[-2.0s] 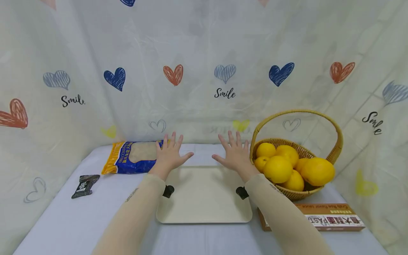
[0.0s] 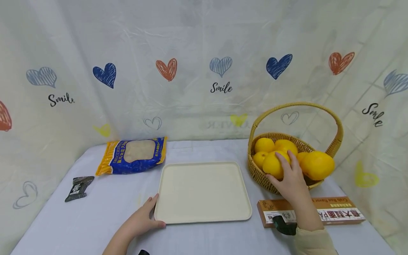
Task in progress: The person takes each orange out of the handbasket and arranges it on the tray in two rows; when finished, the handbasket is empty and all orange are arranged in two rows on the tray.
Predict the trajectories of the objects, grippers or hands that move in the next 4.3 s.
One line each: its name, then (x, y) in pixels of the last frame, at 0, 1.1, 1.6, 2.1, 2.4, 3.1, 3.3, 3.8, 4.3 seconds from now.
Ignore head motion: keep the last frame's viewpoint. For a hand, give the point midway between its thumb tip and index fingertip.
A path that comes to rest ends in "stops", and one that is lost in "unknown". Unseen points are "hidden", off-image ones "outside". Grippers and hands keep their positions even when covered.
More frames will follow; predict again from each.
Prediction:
orange: (275, 164) (272, 162) (266, 164) (258, 165) (237, 163) (185, 160) (179, 161) (172, 165) (169, 165)
right hand: (278, 166) (282, 158) (272, 162) (264, 163) (243, 158) (192, 156) (185, 156) (177, 160) (175, 162)

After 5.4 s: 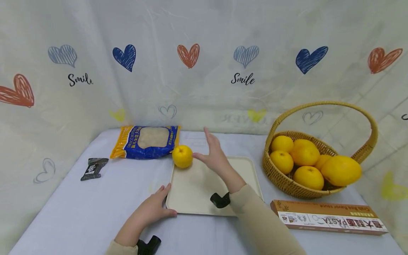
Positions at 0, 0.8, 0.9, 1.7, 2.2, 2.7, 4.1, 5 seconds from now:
orange: (341, 171) (341, 171) (341, 171) (338, 167) (338, 168) (313, 158) (269, 163) (264, 163)
right hand: (204, 142) (300, 149) (306, 150) (341, 160) (342, 162) (322, 154) (274, 163) (270, 160)

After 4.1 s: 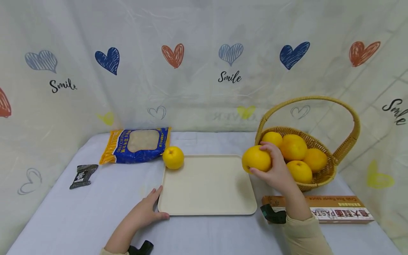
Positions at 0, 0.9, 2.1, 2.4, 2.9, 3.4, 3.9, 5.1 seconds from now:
orange: (257, 159) (252, 159) (241, 161) (221, 160) (200, 157) (196, 155) stops
right hand: (262, 159) (258, 157) (245, 158) (225, 159) (205, 154) (202, 152) (202, 152) (201, 156)

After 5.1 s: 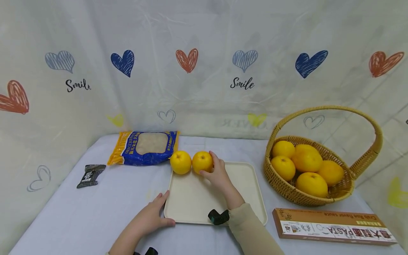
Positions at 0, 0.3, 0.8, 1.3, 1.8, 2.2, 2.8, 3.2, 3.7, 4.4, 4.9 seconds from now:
orange: (307, 159) (307, 159) (307, 159) (307, 159) (307, 159) (306, 158) (306, 158) (309, 158) (298, 156) (265, 155) (250, 149)
right hand: (210, 161) (210, 162) (216, 152) (254, 138) (307, 148) (315, 154) (315, 155) (318, 155) (306, 154) (276, 154) (258, 153)

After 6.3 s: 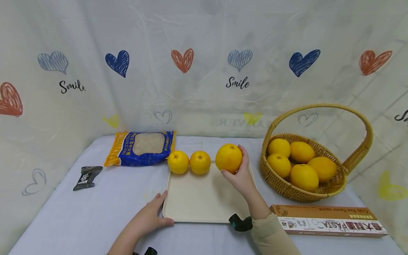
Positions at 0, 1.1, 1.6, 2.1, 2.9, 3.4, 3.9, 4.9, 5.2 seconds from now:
right hand: (236, 158) (229, 162) (231, 162) (231, 162) (231, 161) (235, 155) (270, 146) (284, 156) (283, 158)

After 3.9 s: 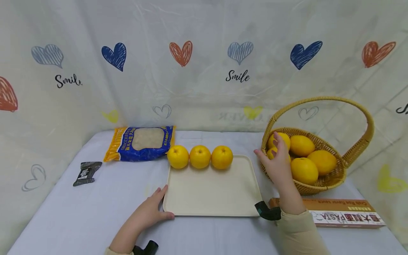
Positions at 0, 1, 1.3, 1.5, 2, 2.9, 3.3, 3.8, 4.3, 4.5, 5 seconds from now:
orange: (275, 157) (275, 157) (278, 157) (278, 157) (278, 155) (265, 150) (250, 151) (249, 153) (247, 156) stops
right hand: (271, 141) (284, 150) (283, 153) (283, 154) (284, 152) (273, 147) (258, 148) (258, 150) (255, 154) stops

